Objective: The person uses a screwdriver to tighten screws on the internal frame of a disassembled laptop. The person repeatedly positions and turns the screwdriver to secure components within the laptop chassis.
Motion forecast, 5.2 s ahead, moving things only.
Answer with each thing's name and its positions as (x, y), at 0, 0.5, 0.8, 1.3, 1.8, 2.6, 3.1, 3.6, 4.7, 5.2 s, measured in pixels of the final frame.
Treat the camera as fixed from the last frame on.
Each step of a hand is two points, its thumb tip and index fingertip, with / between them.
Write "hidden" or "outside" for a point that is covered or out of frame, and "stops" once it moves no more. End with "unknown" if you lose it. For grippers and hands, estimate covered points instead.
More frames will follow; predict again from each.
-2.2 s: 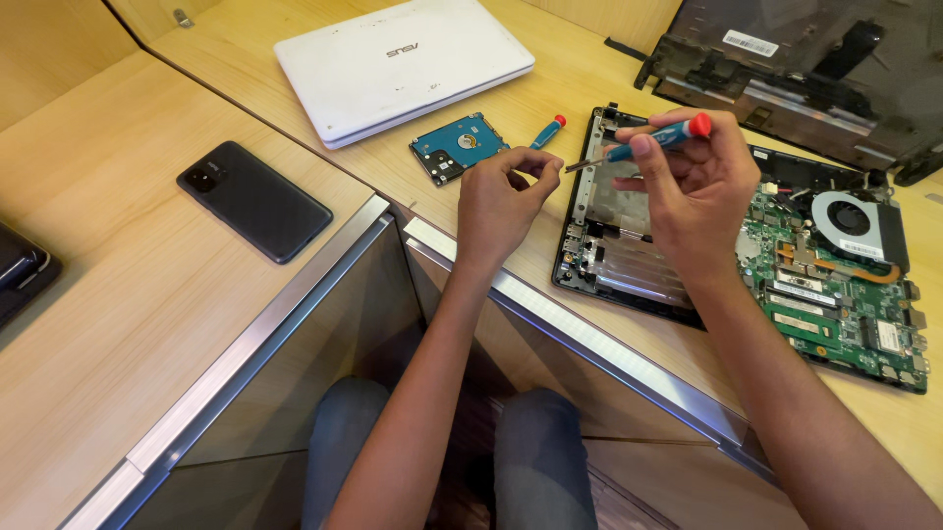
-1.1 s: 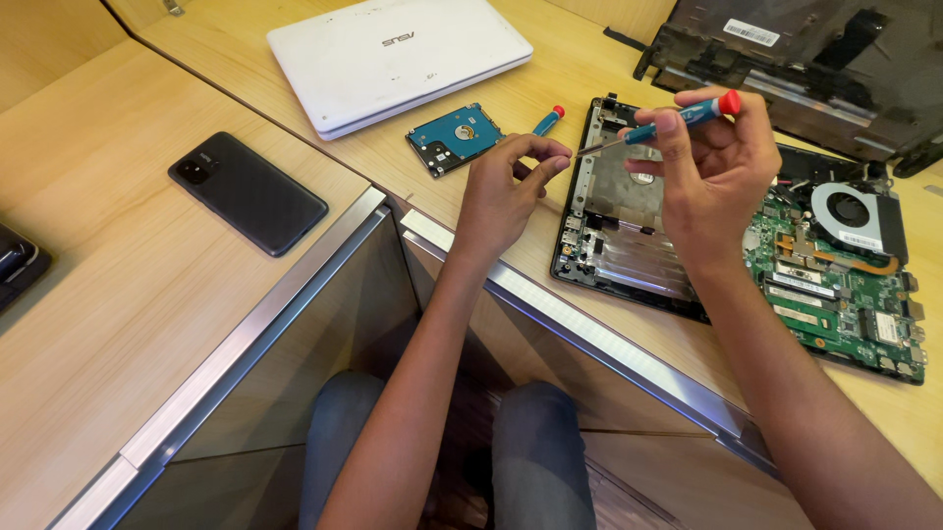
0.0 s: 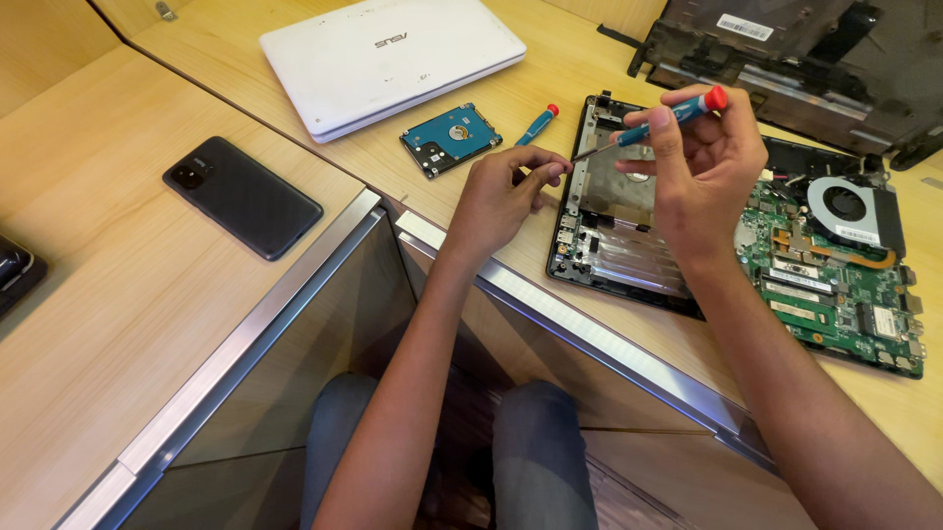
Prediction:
blue screwdriver with red cap: (670, 118) (659, 123) (660, 123) (658, 124) (663, 123) (686, 111) (672, 120) (669, 121) (639, 134) (637, 136)
tiny metal screw: (570, 163) (559, 159) (562, 160) (558, 154) (557, 156) (576, 148) (565, 164) (563, 164) (576, 200) (578, 202)
left hand: (560, 166)/(571, 169) (549, 152)/(563, 170) (545, 150)/(555, 152) (558, 162)/(557, 154) (554, 163)/(560, 150) (553, 168)/(555, 172) (557, 167)/(561, 173) (557, 167)/(563, 173) (547, 163)/(562, 152) (544, 163)/(560, 159)
right hand: (656, 108)/(666, 106) (641, 120)/(655, 111) (643, 120)/(658, 111) (639, 119)/(659, 112) (642, 119)/(660, 110) (667, 104)/(679, 105) (656, 110)/(667, 110) (647, 114)/(664, 111) (613, 132)/(637, 118) (610, 135)/(639, 122)

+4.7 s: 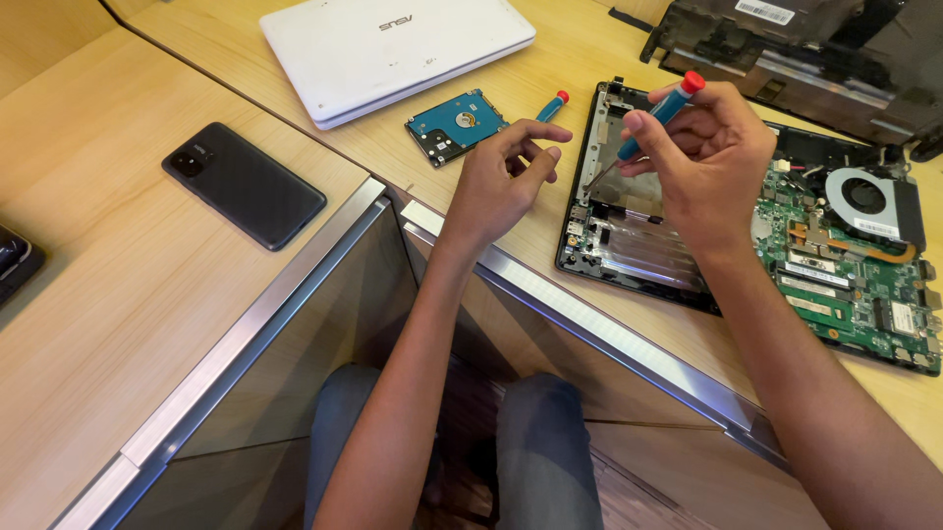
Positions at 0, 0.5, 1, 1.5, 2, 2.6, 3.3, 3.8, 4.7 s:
blue screwdriver with red cap: (654, 121) (652, 123) (649, 126) (645, 128) (643, 130) (653, 131) (643, 116) (660, 108) (700, 91)
left hand: (557, 151)/(572, 139) (554, 151)/(570, 147) (553, 150)/(571, 148) (571, 151)/(585, 146) (602, 123)/(616, 80) (667, 105)/(684, 86) (607, 91)/(611, 32) (589, 169)/(586, 164) (568, 155)/(570, 157)
right hand: (627, 118)/(653, 104) (623, 121)/(654, 108) (615, 128)/(646, 110) (616, 137)/(653, 106) (612, 134)/(652, 108) (620, 128)/(643, 118) (634, 118)/(634, 109) (654, 104)/(646, 113) (719, 74)/(693, 84)

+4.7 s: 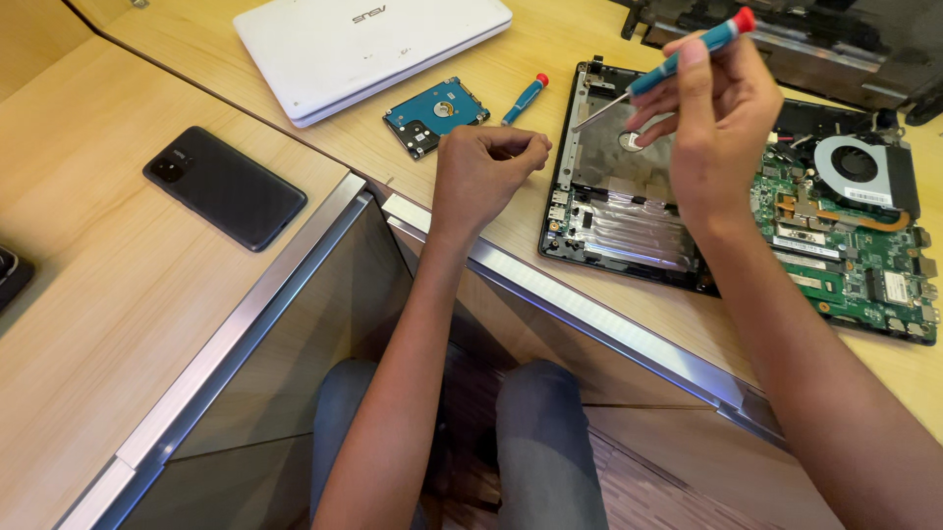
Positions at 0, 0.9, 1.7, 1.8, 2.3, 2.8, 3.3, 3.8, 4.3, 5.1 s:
blue screwdriver with red cap: (672, 65) (604, 168) (596, 169) (598, 171) (581, 171) (581, 177) (580, 180) (574, 186) (634, 129) (712, 96)
left hand: (546, 140)/(549, 141) (542, 224)/(540, 225) (557, 247)/(563, 241) (556, 245)/(562, 240) (556, 245)/(562, 238) (556, 244)/(562, 238) (559, 245)/(562, 237) (558, 244)/(561, 236) (560, 230)/(546, 233) (567, 141)/(568, 144)
right hand: (689, 46)/(666, 58) (592, 188)/(576, 173) (590, 187)/(569, 178) (593, 190)/(568, 171) (587, 192)/(546, 164) (588, 194)/(555, 181) (592, 194)/(553, 177) (591, 200)/(551, 175) (612, 132)/(596, 128) (706, 62)/(691, 94)

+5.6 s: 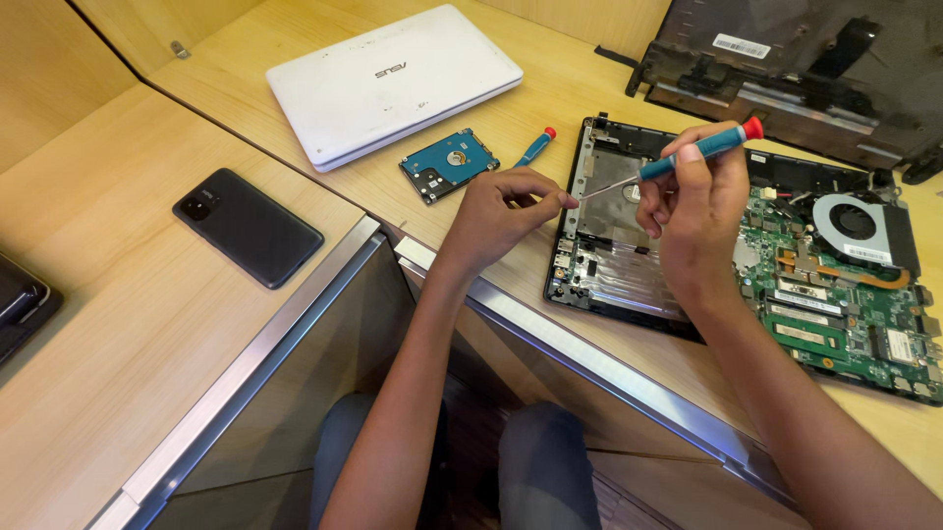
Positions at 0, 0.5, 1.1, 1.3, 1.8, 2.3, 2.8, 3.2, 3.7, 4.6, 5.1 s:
blue screwdriver with red cap: (675, 160) (666, 162) (670, 168) (668, 169) (665, 168) (655, 172) (659, 167) (665, 167) (664, 168) (648, 161) (636, 150)
right hand: (692, 145)/(675, 150) (680, 149)/(669, 150) (678, 152)/(675, 159) (676, 155)/(669, 161) (678, 152)/(666, 155) (656, 157)/(652, 157) (642, 158)/(644, 160) (659, 157)/(652, 159) (658, 158)/(651, 160) (614, 166)/(643, 153) (616, 164)/(650, 138)

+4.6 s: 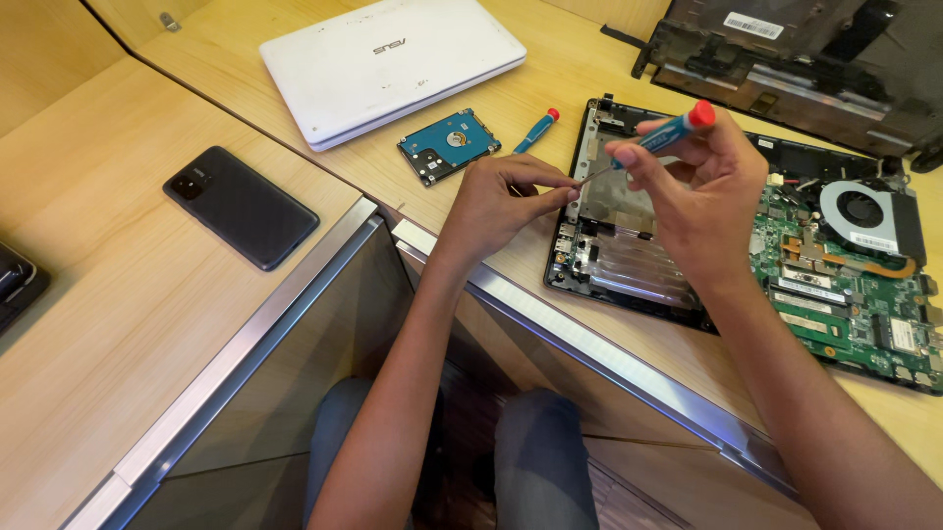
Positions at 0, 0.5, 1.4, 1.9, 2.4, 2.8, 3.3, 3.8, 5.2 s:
blue screwdriver with red cap: (656, 141) (644, 130) (630, 141) (629, 144) (631, 145) (633, 145) (633, 144) (633, 146) (657, 137)
tiny metal screw: (579, 184) (573, 187) (575, 209) (575, 212) (575, 212) (573, 211) (573, 211) (575, 216) (578, 187)
left hand: (578, 197)/(579, 183) (582, 198)/(571, 190) (557, 152)/(556, 161) (558, 154)/(558, 164) (557, 153)/(559, 164) (557, 153)/(559, 164) (557, 152)/(557, 167) (559, 152)/(559, 168) (583, 197)/(580, 193)
right hand: (620, 147)/(650, 133) (623, 145)/(658, 118) (612, 151)/(636, 134) (610, 153)/(637, 137) (611, 153)/(634, 135) (612, 152)/(637, 137) (617, 150)/(635, 133) (615, 154)/(632, 137) (649, 136)/(664, 125)

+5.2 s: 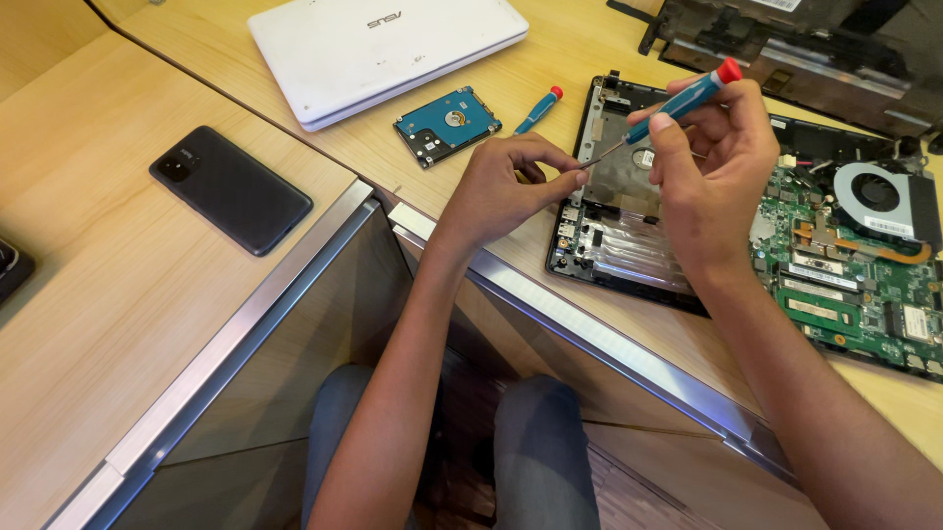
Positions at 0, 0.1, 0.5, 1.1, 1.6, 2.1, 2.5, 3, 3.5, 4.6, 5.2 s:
tiny metal screw: (582, 168) (583, 168) (586, 169) (581, 173) (583, 173) (581, 174) (582, 174) (581, 175) (583, 174) (579, 167) (588, 186)
left hand: (587, 178)/(584, 174) (584, 175)/(589, 170) (590, 182)/(587, 173) (590, 184)/(580, 174) (589, 183)/(582, 176) (589, 186)/(582, 179) (591, 186)/(582, 177) (591, 185)/(583, 177) (591, 188)/(586, 179) (588, 181)/(579, 173) (555, 124)/(577, 143)
right hand: (659, 112)/(675, 101) (669, 111)/(684, 98) (678, 106)/(691, 92) (664, 110)/(685, 99) (672, 110)/(689, 93) (668, 112)/(704, 94) (666, 112)/(706, 94) (672, 112)/(710, 91) (667, 110)/(716, 87) (634, 118)/(684, 114) (624, 124)/(669, 116)

